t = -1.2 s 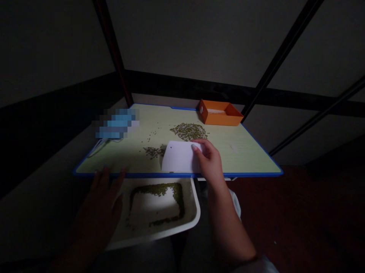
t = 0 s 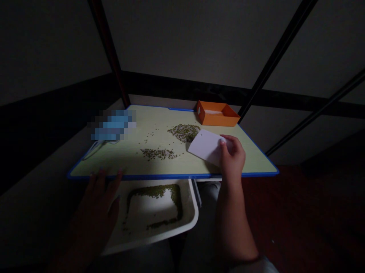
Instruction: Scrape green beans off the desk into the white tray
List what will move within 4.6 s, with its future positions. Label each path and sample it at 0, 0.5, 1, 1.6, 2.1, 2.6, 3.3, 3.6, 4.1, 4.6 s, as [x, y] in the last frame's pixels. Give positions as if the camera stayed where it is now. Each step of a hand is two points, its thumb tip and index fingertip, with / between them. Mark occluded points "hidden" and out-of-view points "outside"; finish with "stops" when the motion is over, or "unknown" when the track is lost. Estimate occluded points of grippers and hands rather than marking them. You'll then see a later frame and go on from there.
white plastic scraper card: [207, 148] [202, 148] [199, 152] [179, 159] [199, 150] [197, 151] [193, 156] [181, 164] [193, 157] [171, 169]
right hand: [222, 142]/[220, 138] [215, 142]/[213, 138] [211, 143]/[209, 140] [197, 150]/[193, 145] [214, 143]/[211, 139] [211, 143]/[209, 140] [206, 147]/[203, 144] [198, 152]/[194, 148] [204, 163]/[203, 168] [179, 184]/[172, 180]

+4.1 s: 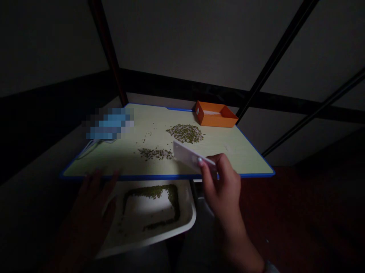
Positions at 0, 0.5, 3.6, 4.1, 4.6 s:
white plastic scraper card: [192, 158] [169, 170] [218, 141] [234, 137] [210, 147]
right hand: [203, 164]/[202, 169] [177, 185]/[170, 181] [220, 152]/[216, 149] [237, 147]/[233, 143] [222, 146]/[221, 150]

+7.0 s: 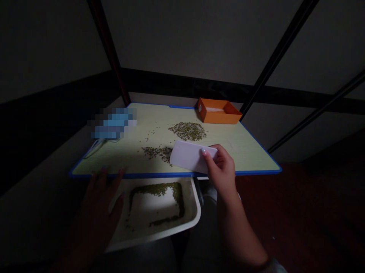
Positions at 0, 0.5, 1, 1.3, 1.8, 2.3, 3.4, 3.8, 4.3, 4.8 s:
white plastic scraper card: [192, 157] [191, 159] [193, 158] [193, 158] [192, 158] [191, 158] [186, 159] [178, 167] [208, 151] [190, 162]
right hand: [203, 151]/[205, 157] [203, 152]/[205, 158] [205, 152]/[207, 157] [205, 151]/[208, 156] [204, 151]/[206, 157] [202, 151]/[205, 157] [198, 153]/[201, 159] [191, 159]/[193, 165] [222, 145]/[224, 152] [202, 153]/[205, 158]

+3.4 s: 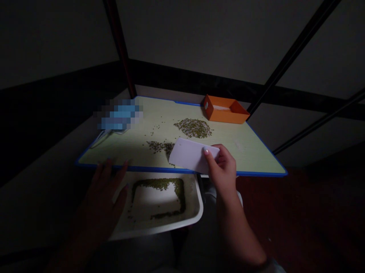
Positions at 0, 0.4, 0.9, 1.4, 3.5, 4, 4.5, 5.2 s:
white plastic scraper card: [192, 155] [183, 162] [215, 148] [195, 158] [227, 144] [224, 147] [217, 153] [213, 156]
right hand: [205, 150]/[207, 156] [197, 155]/[199, 161] [230, 144]/[230, 150] [209, 150]/[211, 156] [238, 141]/[233, 145] [236, 145]/[233, 138] [228, 147]/[225, 141] [225, 150]/[222, 143]

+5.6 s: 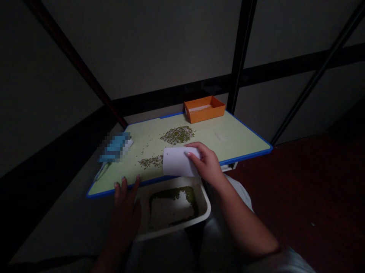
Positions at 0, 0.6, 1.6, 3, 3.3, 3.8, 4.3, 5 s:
white plastic scraper card: [180, 162] [195, 149] [191, 155] [183, 157] [178, 164] [186, 153] [154, 176] [159, 177]
right hand: [189, 152]/[186, 147] [205, 142]/[202, 138] [199, 146]/[197, 141] [193, 148]/[190, 144] [187, 152]/[184, 148] [198, 146]/[196, 142] [159, 185]/[150, 183] [164, 189]/[159, 185]

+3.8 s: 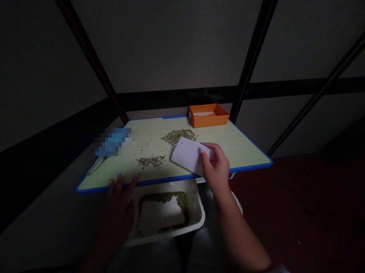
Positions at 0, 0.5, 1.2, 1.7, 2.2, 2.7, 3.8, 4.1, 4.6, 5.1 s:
white plastic scraper card: [189, 157] [154, 177] [159, 179] [164, 177] [170, 172] [170, 173] [173, 172] [173, 170] [172, 168] [171, 166]
right hand: [203, 151]/[201, 147] [158, 187]/[150, 184] [163, 191]/[158, 187] [164, 195]/[160, 183] [172, 189]/[167, 176] [176, 188]/[170, 178] [181, 186]/[173, 178] [183, 184]/[174, 174] [181, 180]/[173, 172] [178, 176]/[171, 171]

